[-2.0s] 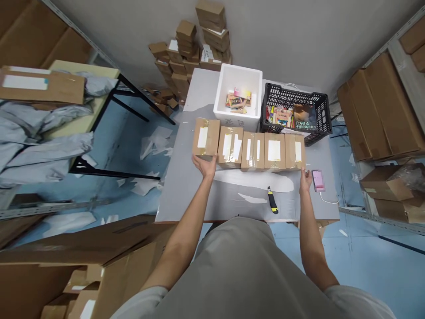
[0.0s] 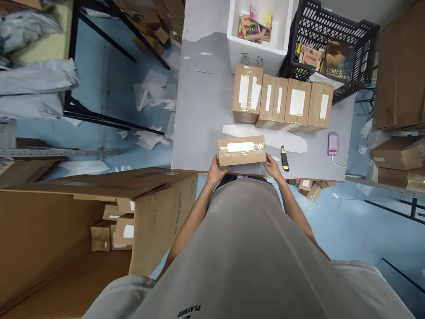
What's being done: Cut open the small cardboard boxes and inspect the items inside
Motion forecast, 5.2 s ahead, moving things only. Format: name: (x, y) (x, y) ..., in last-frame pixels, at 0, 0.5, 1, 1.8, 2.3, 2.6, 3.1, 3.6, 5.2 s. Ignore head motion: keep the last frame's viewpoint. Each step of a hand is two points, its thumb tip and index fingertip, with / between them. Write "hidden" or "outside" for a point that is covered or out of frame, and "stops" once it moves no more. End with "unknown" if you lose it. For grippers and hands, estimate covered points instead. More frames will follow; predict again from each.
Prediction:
left hand: (231, 168)/(217, 153) (220, 155)/(214, 149) (214, 159)/(217, 161) (204, 147)/(211, 151) (207, 155)/(211, 156) (212, 163)/(214, 157) (209, 167)/(213, 159) (216, 159)/(219, 159) (213, 154)/(213, 151)
right hand: (260, 162)/(260, 152) (262, 153)/(260, 152) (261, 162)/(261, 160) (259, 157)/(261, 153) (260, 166)/(262, 163) (256, 168)/(259, 161) (251, 167)/(252, 157) (256, 163)/(254, 158) (254, 154)/(254, 152)

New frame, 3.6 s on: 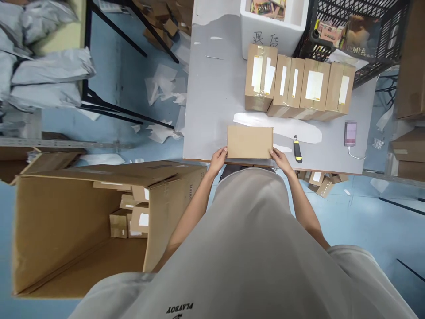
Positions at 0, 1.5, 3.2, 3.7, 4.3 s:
small taped cardboard box: (250, 143) (245, 141) (264, 135) (251, 139) (269, 138)
left hand: (227, 148)/(230, 148) (224, 141)/(224, 139) (244, 133)/(245, 137) (238, 139)/(233, 138) (242, 136)/(241, 139)
right hand: (269, 151)/(266, 147) (267, 141)/(266, 140) (274, 137)/(277, 132) (267, 136)/(265, 136) (299, 136)/(297, 133)

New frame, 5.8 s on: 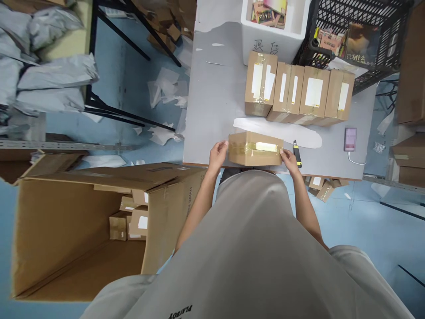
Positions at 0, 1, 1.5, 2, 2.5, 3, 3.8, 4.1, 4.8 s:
small taped cardboard box: (255, 149) (247, 146) (264, 145) (261, 144) (253, 145) (250, 149) (249, 140) (248, 149) (246, 151)
left hand: (228, 141)/(227, 143) (234, 145)/(230, 144) (238, 142)/(237, 148) (240, 144)/(240, 143) (231, 139)/(230, 136) (226, 146)/(229, 151) (226, 145)/(223, 141) (226, 155)/(223, 148) (256, 99)/(249, 92)
right hand: (280, 149)/(279, 151) (260, 147)/(261, 146) (289, 146)/(285, 145) unknown

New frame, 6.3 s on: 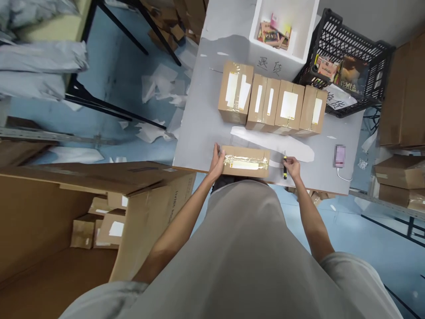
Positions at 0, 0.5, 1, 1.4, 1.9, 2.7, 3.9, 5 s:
small taped cardboard box: (245, 162) (251, 161) (255, 162) (254, 162) (253, 161) (255, 163) (236, 161) (245, 162)
black and yellow utility knife: (285, 167) (291, 165) (289, 157) (252, 159) (245, 162) (250, 164) (267, 165) (279, 170)
left hand: (225, 148)/(217, 142) (236, 154)/(226, 144) (244, 162)/(230, 144) (241, 166)/(238, 149) (240, 168)/(238, 150) (240, 166)/(239, 150) (227, 152)/(220, 140) (236, 153)/(230, 142)
right hand: (284, 160)/(287, 159) (288, 156)/(292, 158) (284, 146)/(286, 150) (252, 160)/(248, 156) (249, 164)/(239, 158) (246, 168)/(237, 163) (260, 166)/(251, 161) (279, 172)/(266, 165)

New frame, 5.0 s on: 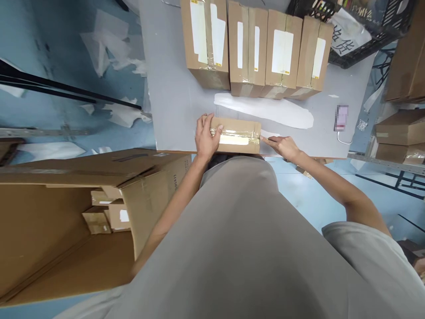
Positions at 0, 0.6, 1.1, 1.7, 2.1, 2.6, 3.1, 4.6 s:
small taped cardboard box: (235, 136) (222, 135) (249, 129) (266, 126) (265, 126) (266, 124) stops
black and yellow utility knife: (274, 141) (267, 138) (281, 131) (291, 119) (293, 124) (254, 139) (250, 136) (258, 148)
left hand: (223, 126)/(214, 114) (191, 120)/(188, 111) (222, 124)/(219, 116) (243, 117)/(240, 113) (245, 122)/(241, 117) (245, 120)/(242, 117) (244, 120)/(243, 116) (240, 120)/(246, 119)
right hand: (275, 143)/(260, 137) (258, 130)/(261, 136) (271, 123)/(276, 131) (285, 116)/(284, 119) (285, 123)/(282, 125) (255, 143)/(250, 130) (250, 139)/(250, 129) (263, 160)/(259, 156)

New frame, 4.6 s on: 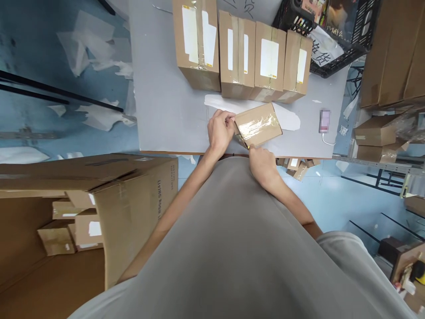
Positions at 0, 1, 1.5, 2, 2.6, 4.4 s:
small taped cardboard box: (258, 125) (218, 134) (216, 132) (216, 132) (216, 132) (211, 135)
black and yellow utility knife: (248, 146) (250, 142) (250, 137) (247, 137) (244, 137) (259, 146)
left hand: (231, 120)/(236, 119) (194, 119)/(191, 113) (237, 130)/(238, 128) (238, 132)/(239, 130) (238, 132)/(240, 131) (228, 130)/(224, 114)
right hand: (254, 157)/(250, 154) (240, 136)/(245, 146) (248, 138)/(244, 134) (245, 140)/(245, 125) (243, 141)/(246, 129) (254, 134)/(254, 142)

